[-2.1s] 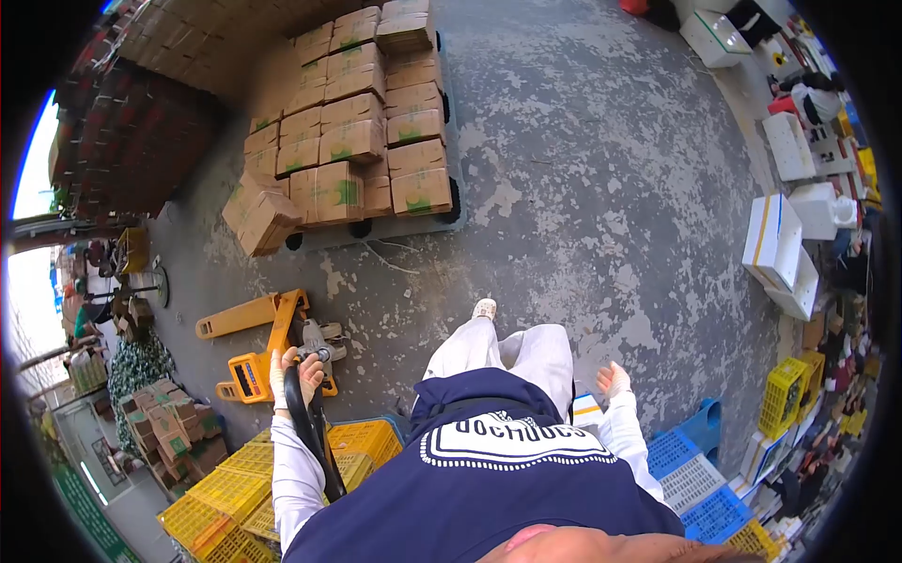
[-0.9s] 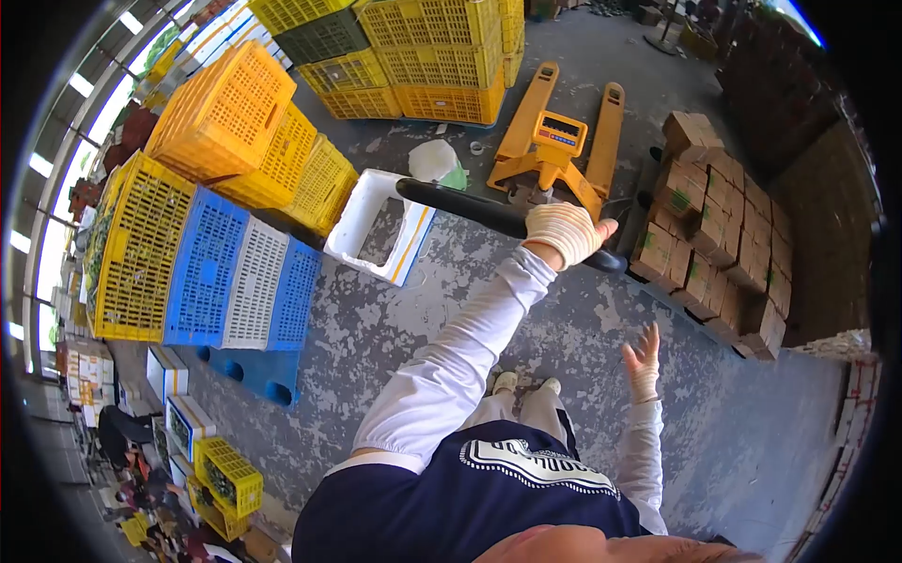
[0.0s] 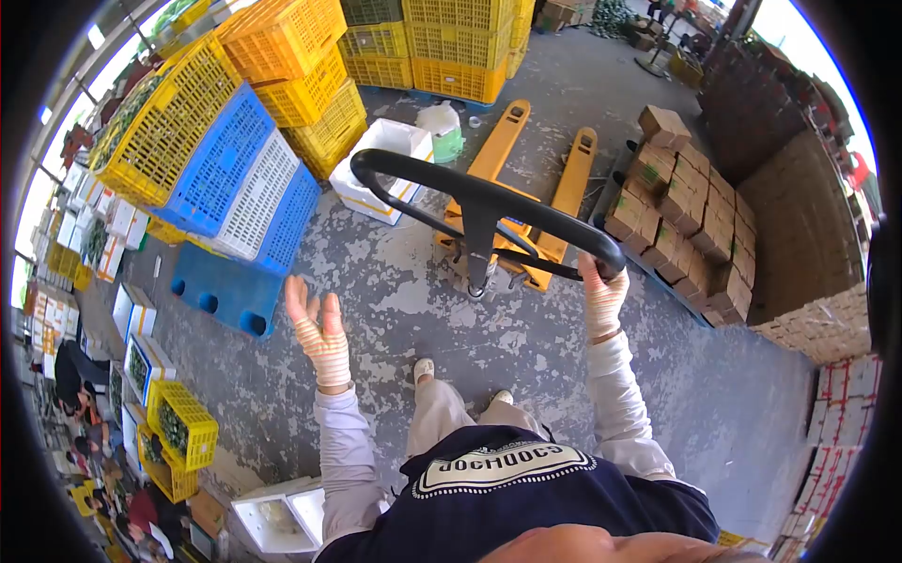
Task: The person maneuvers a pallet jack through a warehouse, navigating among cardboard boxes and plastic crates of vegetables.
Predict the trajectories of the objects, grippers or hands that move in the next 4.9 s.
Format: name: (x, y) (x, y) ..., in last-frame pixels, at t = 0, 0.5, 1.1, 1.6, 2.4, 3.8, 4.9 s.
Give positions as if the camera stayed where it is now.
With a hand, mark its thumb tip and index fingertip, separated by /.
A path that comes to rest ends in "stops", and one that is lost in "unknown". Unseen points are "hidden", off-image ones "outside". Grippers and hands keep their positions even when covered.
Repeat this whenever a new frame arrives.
yellow pallet jack with black handle: (510, 225) (357, 347) (245, 438) (179, 472) (136, 446) (143, 469) (137, 376)
left hand: (332, 297)/(290, 278) (296, 335)/(290, 310) (205, 456)/(192, 451) (161, 441)/(152, 433) (113, 467)/(114, 463) (124, 489)/(130, 490) (127, 278)/(132, 284)
right hand: (581, 254)/(591, 245) (527, 455)/(543, 441) outside (209, 559)/(214, 562) (184, 546)/(189, 544) (203, 541)/(202, 535) (141, 418)/(145, 417)

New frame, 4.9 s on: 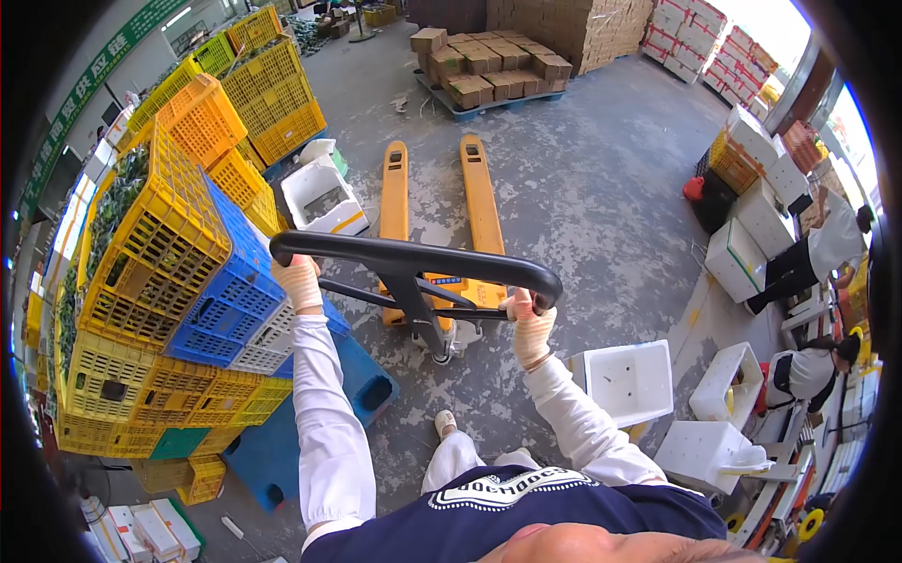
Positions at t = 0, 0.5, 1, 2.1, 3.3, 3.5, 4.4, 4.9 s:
yellow pallet jack with black handle: (443, 291) (420, 265) (409, 259) (467, 292) (600, 364) (595, 360) (600, 363) (570, 375)
left hand: (295, 237)/(301, 254) (327, 176)/(328, 192) (330, 170)/(331, 183) (496, 380)/(481, 378) (457, 431)/(462, 432) (462, 451)/(471, 450) (470, 468)/(475, 468) (603, 488)/(597, 495)
right hand: (521, 284)/(517, 300) (503, 274)/(495, 274) (508, 265)/(501, 265) (586, 210)/(580, 211) (691, 390)/(689, 381) (688, 402)/(688, 395) (687, 411)/(699, 389) (656, 266)/(654, 256)

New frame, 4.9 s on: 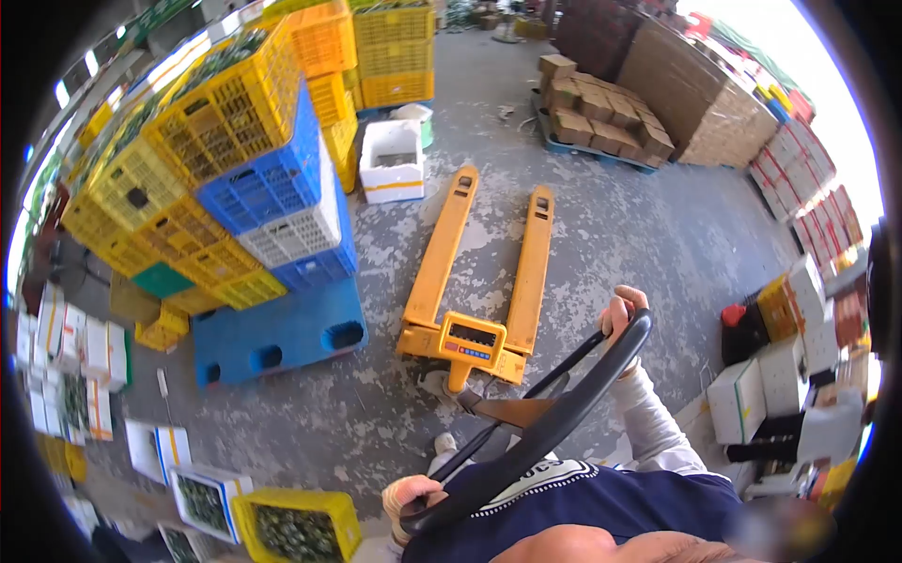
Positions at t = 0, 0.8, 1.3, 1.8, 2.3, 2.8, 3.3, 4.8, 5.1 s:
yellow pallet jack with black handle: (469, 346) (526, 279) (452, 242) (440, 239) (479, 294) (431, 307) (396, 308) (504, 426) (513, 466)
left hand: (444, 486)/(433, 487) (365, 441)/(380, 448) (262, 343)/(270, 348) (216, 297)/(228, 308) (227, 270)/(236, 284) (218, 245)/(226, 260) (268, 247)/(284, 257) (450, 514)/(462, 501) outside
right hand: (613, 299)/(616, 289) (498, 228)/(501, 207) (424, 190)/(428, 170) (408, 251)/(406, 232) (421, 368)/(415, 352) (351, 365)/(351, 356) (296, 392)/(293, 381) (582, 395)/(568, 406) (620, 427)/(607, 439)

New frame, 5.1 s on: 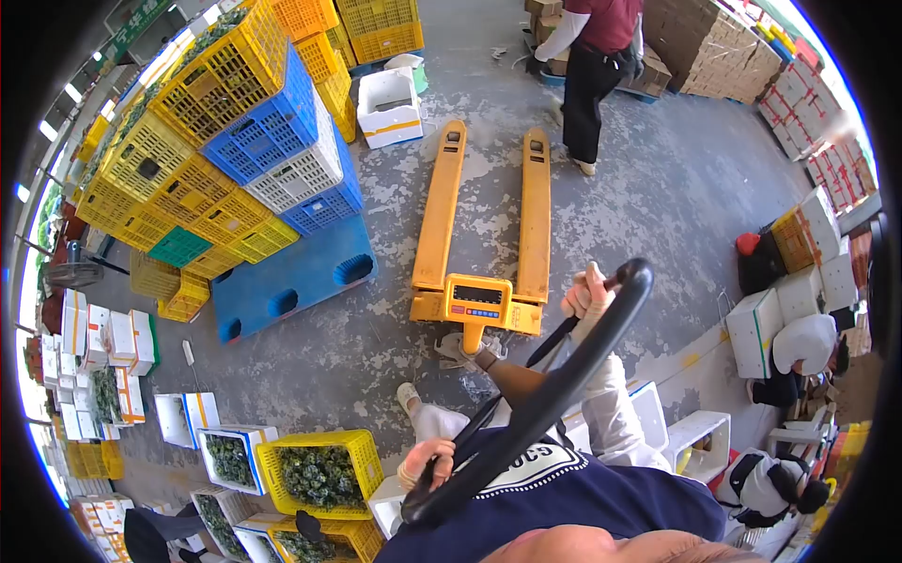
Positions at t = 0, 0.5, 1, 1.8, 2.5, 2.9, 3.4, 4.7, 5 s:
yellow pallet jack with black handle: (478, 307) (413, 382) (395, 435) (300, 352) (185, 403) (220, 432) (236, 460) (217, 303) (222, 294)
left hand: (434, 463)/(436, 441) (369, 484)/(374, 465) (337, 468)/(339, 454) (269, 318)/(278, 302) (183, 357)/(216, 334) (193, 482)/(187, 459) (232, 535)/(216, 520) (185, 291)/(172, 297) (199, 259)/(187, 265)
right hand: (596, 272)/(586, 289) (608, 489)/(590, 482) outside (230, 518)/(235, 526) (195, 520)/(205, 515) outside (380, 471)/(388, 463) (337, 392)/(342, 397) (335, 337)/(349, 339)

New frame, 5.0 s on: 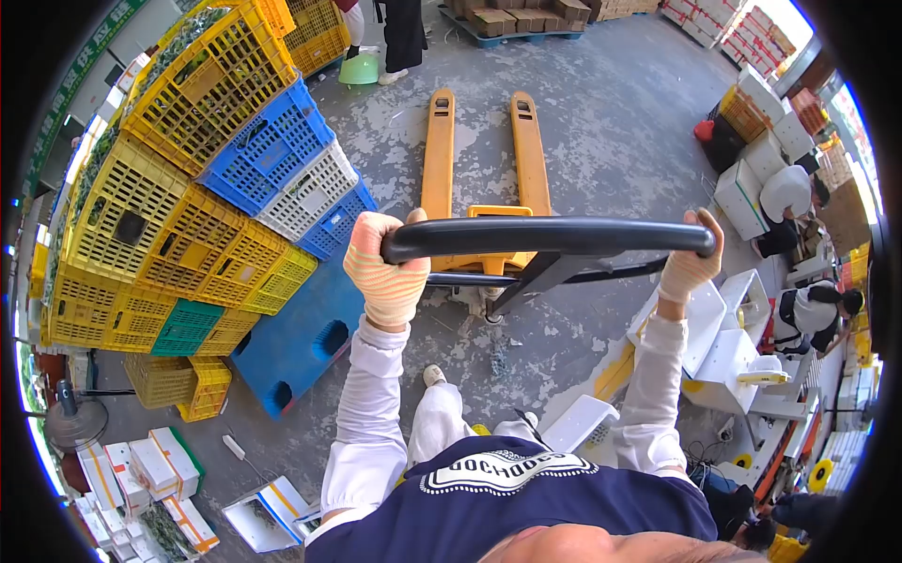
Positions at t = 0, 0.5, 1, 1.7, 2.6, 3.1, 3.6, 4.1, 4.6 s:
yellow pallet jack with black handle: (493, 253) (515, 188) (422, 103) (447, 27) (418, 2) (412, 9) (417, 14) (487, 3) (558, 71)
left hand: (422, 219)/(399, 235) (433, 180)/(416, 188) (358, 71)/(344, 74) (358, 17)/(352, 22) outside outside (378, 8)/(377, 19) (379, 7)/(422, 17) outside
right hand: (687, 214)/(699, 209) (619, 85)/(627, 81) (571, 54)/(576, 45) (523, 9)/(528, 0) outside (508, 7)/(507, 12) (457, 62)/(459, 66) (496, 141)/(498, 145) (569, 261)/(571, 262)

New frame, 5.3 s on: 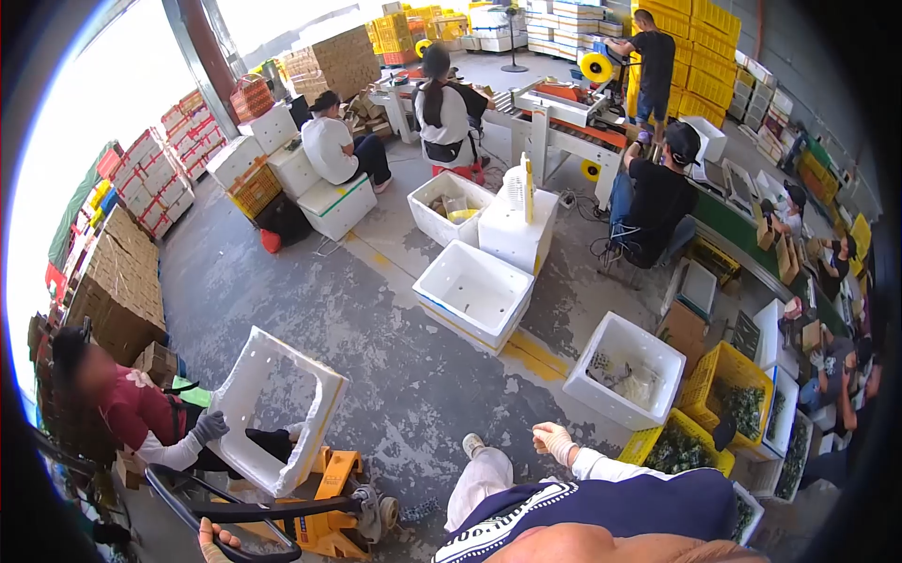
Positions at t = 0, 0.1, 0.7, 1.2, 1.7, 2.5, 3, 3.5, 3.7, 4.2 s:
yellow pallet jack with black handle: (324, 507) (311, 492) (282, 444) (296, 414) (291, 389) (298, 355) (250, 383) (311, 298) (327, 278) (361, 343)
left hand: (200, 519)/(210, 526) (198, 503)/(209, 514) (205, 457)/(212, 467) (206, 400)/(214, 411) (213, 366)/(220, 370) (259, 320)/(264, 312) (280, 346)/(283, 331) (365, 321)/(332, 314) (339, 346)/(313, 352) (343, 440)/(312, 482)
right hand: (536, 430)/(534, 428) (529, 410)/(527, 408) (502, 363)/(501, 362) (508, 349)/(507, 349) (512, 354)/(510, 354) (528, 381)/(527, 380) (425, 321)/(423, 310) (309, 216)/(293, 207) (328, 215)/(316, 213) (506, 323)/(488, 345)

